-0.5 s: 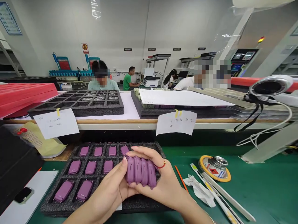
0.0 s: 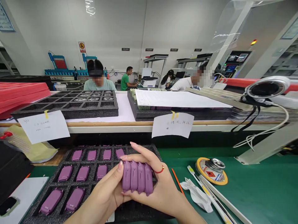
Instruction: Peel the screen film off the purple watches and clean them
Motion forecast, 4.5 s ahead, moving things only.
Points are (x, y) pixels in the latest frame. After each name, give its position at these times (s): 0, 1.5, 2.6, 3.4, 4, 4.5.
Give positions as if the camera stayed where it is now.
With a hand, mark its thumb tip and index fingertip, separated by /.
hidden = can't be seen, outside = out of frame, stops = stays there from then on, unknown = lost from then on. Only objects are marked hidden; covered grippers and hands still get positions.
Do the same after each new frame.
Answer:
stack of purple watches: (137, 177) (135, 182) (131, 178) (133, 180) (133, 185) (123, 196)
white and yellow toothbrush: (210, 195) (210, 195) (210, 195) (210, 195) (210, 195) (203, 184)
left hand: (124, 160)/(140, 162) (134, 166)/(137, 160) (151, 198)/(136, 163) (146, 183)/(138, 160) (152, 198)/(134, 164) (138, 203)/(121, 163)
right hand: (125, 191)/(132, 144) (124, 188)/(131, 144) (119, 194)/(128, 140) (123, 193)/(129, 142) (125, 203)/(132, 151) (206, 187)/(200, 185)

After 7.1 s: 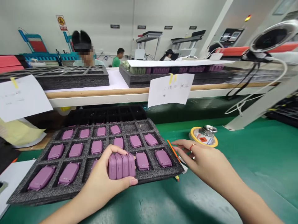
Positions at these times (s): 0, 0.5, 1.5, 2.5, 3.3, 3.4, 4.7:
stack of purple watches: (122, 166) (122, 166) (121, 167) (123, 174) (126, 166) (126, 167) (125, 170)
left hand: (137, 177)/(123, 157) (137, 179)/(124, 157) (137, 180)/(124, 159) (127, 177)/(127, 153) (137, 179)/(132, 159) (136, 176)/(131, 158) (131, 171)/(130, 152)
right hand: (175, 147)/(171, 148) (149, 130)/(142, 128) (123, 142)/(119, 158) (121, 188)/(111, 143) (117, 181)/(125, 127) (117, 181)/(124, 127) (117, 183)/(120, 133)

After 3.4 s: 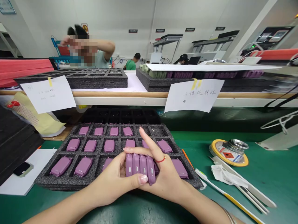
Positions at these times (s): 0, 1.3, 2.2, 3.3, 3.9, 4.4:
stack of purple watches: (140, 169) (139, 172) (134, 182) (128, 162) (124, 162) (123, 163)
left hand: (150, 180)/(144, 161) (145, 174)/(143, 154) (150, 190)/(145, 168) (133, 154)/(142, 156) (126, 156)/(135, 155) (121, 148)/(138, 158)
right hand: (129, 182)/(141, 129) (129, 184)/(138, 134) (159, 145)/(130, 136) (135, 172)/(134, 157) (152, 149)/(155, 150) (128, 174)/(130, 148)

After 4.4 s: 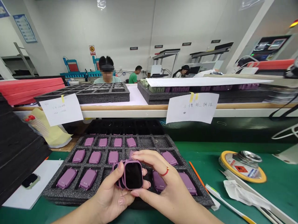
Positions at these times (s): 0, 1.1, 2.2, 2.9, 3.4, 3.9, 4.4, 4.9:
stack of purple watches: (128, 175) (126, 176) (127, 177) (123, 178) (130, 177) (131, 180) stops
purple watch: hidden hidden (143, 166) (160, 140) stops
left hand: (126, 160)/(142, 170) (127, 165)/(139, 172) (135, 164)/(142, 165) (127, 159)/(136, 164) (129, 162)/(134, 174) (133, 163)/(141, 174) (129, 159)/(140, 168) (130, 160)/(143, 172)
right hand: (132, 186)/(134, 159) (144, 197)/(128, 194) (147, 171)/(142, 148) (162, 144)/(157, 136) (132, 203)/(137, 182) (140, 177)/(141, 181) (133, 195)/(131, 160) (137, 185)/(131, 163)

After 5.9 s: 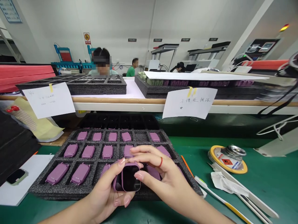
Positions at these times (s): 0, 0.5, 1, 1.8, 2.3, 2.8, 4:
stack of purple watches: (127, 178) (128, 178) (122, 169) hidden hidden (125, 171) (126, 172)
orange stick: (187, 166) (187, 166) (187, 166) (219, 151) (287, 152) (246, 138) (173, 196)
clear screen film: hidden (150, 136) (132, 179) hidden hidden (130, 171) (133, 173)
left hand: (126, 157)/(139, 169) (126, 155)/(139, 165) (125, 163)/(132, 166) unknown
right hand: (136, 167)/(132, 161) (157, 150)/(155, 143) (135, 190)/(130, 181) (211, 140)/(210, 137) (252, 141)/(246, 140) (218, 132)/(214, 136) (152, 179)/(153, 182)

